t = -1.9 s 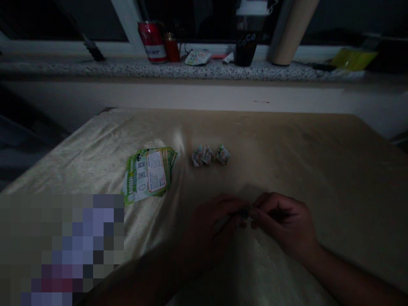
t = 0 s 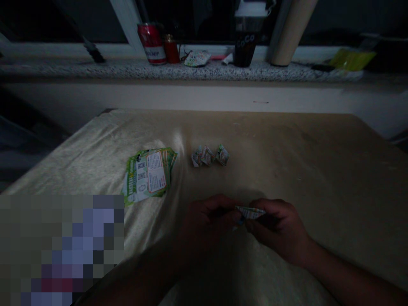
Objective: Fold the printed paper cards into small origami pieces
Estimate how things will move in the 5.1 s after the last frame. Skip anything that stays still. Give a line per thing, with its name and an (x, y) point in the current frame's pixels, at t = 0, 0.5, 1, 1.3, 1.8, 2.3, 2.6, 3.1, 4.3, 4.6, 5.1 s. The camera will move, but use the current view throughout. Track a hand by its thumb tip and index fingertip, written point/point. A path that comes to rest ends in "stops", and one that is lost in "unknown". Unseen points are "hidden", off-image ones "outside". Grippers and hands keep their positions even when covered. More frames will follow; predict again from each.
small folded printed paper piece: (249, 213) (249, 214) (250, 216) (250, 216) (250, 214) (249, 213) (249, 214) (247, 221) (238, 211) (241, 205) (241, 213)
left hand: (241, 216)/(240, 214) (239, 216)/(241, 214) (240, 217)/(242, 216) (240, 217)/(242, 217) (241, 216)/(241, 215) (250, 227)/(243, 212) (248, 228)/(242, 212) (252, 236)/(245, 223) (247, 219)/(245, 227) (243, 217)/(242, 223) (245, 224)/(236, 237)
right hand: (243, 224)/(249, 229) (243, 225)/(250, 230) (244, 226)/(254, 234) (245, 225)/(252, 233) (246, 222)/(253, 232) (246, 221)/(256, 231) (246, 223)/(255, 235) (247, 230)/(256, 248) (251, 213)/(252, 238) (252, 212)/(252, 232) (245, 224)/(251, 241)

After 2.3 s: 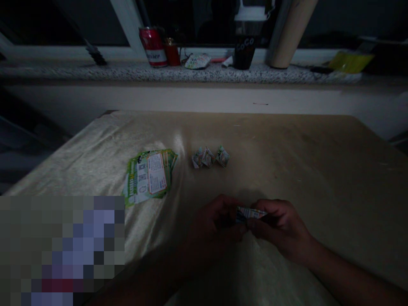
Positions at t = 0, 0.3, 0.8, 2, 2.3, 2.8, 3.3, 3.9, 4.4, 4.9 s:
small folded printed paper piece: (249, 214) (249, 215) (247, 223) (238, 212) (241, 207) (242, 215) (246, 212) (249, 212) (238, 203) (239, 202)
left hand: (250, 228)/(243, 213) (249, 229)/(243, 213) (252, 237)/(245, 225) (247, 220)/(245, 229) (244, 218)/(242, 224) (246, 226)/(236, 238) (247, 222)/(238, 234) (244, 220)/(235, 230) (230, 207)/(228, 211) (227, 207)/(222, 210)
right hand: (246, 222)/(257, 233) (246, 225)/(255, 236) (247, 232)/(256, 249) (251, 214)/(252, 239) (252, 213)/(253, 234) (245, 225)/(251, 243) (247, 220)/(256, 237) (245, 220)/(253, 233) (244, 205)/(244, 214) (241, 205)/(240, 200)

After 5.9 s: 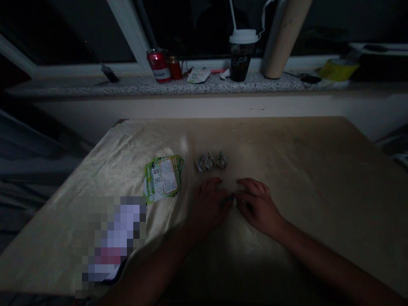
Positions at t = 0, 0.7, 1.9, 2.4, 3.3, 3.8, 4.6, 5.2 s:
small folded printed paper piece: (233, 200) (232, 200) (236, 199) (234, 198) (235, 200) (235, 195) (235, 191) (237, 199)
left hand: (231, 201)/(228, 199) (219, 198)/(229, 196) (223, 198)/(231, 195) (228, 199)/(232, 193) (223, 204)/(229, 198) (228, 196)/(228, 196) (229, 194)/(231, 194) (234, 202)/(234, 204)
right hand: (239, 201)/(231, 197) (241, 201)/(233, 197) (247, 200)/(234, 196) (242, 200)/(234, 196) (246, 204)/(233, 197) (240, 201)/(234, 195) (240, 196)/(233, 192) (240, 202)/(238, 204)

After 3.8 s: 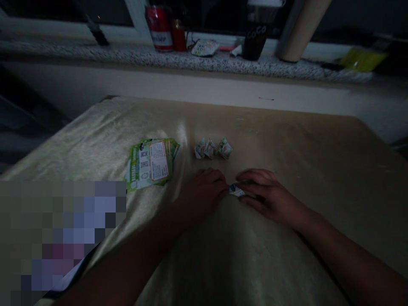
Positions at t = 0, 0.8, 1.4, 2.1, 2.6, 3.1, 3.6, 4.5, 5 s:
small folded printed paper piece: (236, 190) (236, 186) (241, 195) (241, 193) (243, 198) (242, 193) (240, 192) (240, 195) (241, 197)
left hand: (228, 191)/(227, 192) (229, 188)/(231, 190) (237, 198)/(236, 200) (236, 194)/(231, 202) (239, 199)/(230, 203) (237, 196)/(235, 194) (236, 193)/(238, 188) (240, 198)/(242, 193) (238, 201)/(242, 194)
right hand: (242, 198)/(235, 191) (243, 192)/(235, 187) (245, 197)/(242, 201) (249, 196)/(246, 198) (249, 202)/(253, 204) (251, 203)/(252, 205) (248, 202)/(247, 201) (248, 203)/(244, 197) (252, 199)/(246, 191)

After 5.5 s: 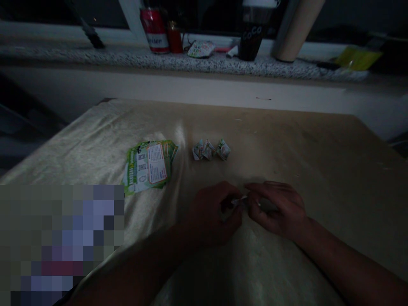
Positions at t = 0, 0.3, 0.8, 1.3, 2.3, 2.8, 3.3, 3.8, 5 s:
small folded printed paper piece: (241, 201) (244, 206) (247, 203) (251, 212) (246, 217) (244, 220) (244, 221) (242, 220) (244, 199)
left hand: (241, 208)/(240, 204) (240, 214)/(245, 208) (239, 192)/(234, 183) (254, 219)/(251, 204) (258, 252)/(258, 206) (261, 246)/(260, 211) (260, 243)/(258, 215) (262, 239)/(257, 223) (241, 206)/(244, 202)
right hand: (250, 200)/(244, 189) (247, 204)/(242, 193) (251, 203)/(246, 195) (248, 207)/(247, 189) (246, 211)/(243, 187) (248, 213)/(242, 183) (244, 215)/(238, 186) (242, 213)/(237, 187) (251, 211)/(250, 212)

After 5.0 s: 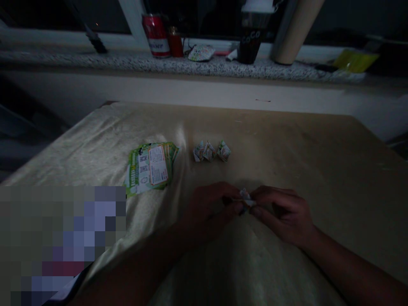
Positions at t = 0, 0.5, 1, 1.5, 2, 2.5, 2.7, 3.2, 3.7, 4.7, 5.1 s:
small folded printed paper piece: (245, 200) (247, 206) (247, 204) (245, 205) (246, 206) (248, 206) (248, 222) (250, 230) (248, 225) (248, 225) (246, 231)
left hand: (242, 207)/(245, 203) (249, 213)/(247, 217) (246, 211)/(243, 214) (243, 208)/(242, 211) (245, 205)/(243, 199) (245, 205)/(250, 210) (251, 212)/(255, 218) (255, 221)/(246, 237) (251, 212)/(246, 228) (251, 214)/(240, 228) (252, 213)/(242, 234)
right hand: (252, 211)/(251, 213) (252, 211)/(253, 217) (252, 210)/(253, 213) (249, 207)/(256, 214) (248, 209)/(254, 218) (247, 212)/(248, 215) (248, 218)/(258, 234) (252, 228)/(274, 245) (251, 223)/(261, 244) (248, 227)/(267, 244) (248, 223)/(259, 241)

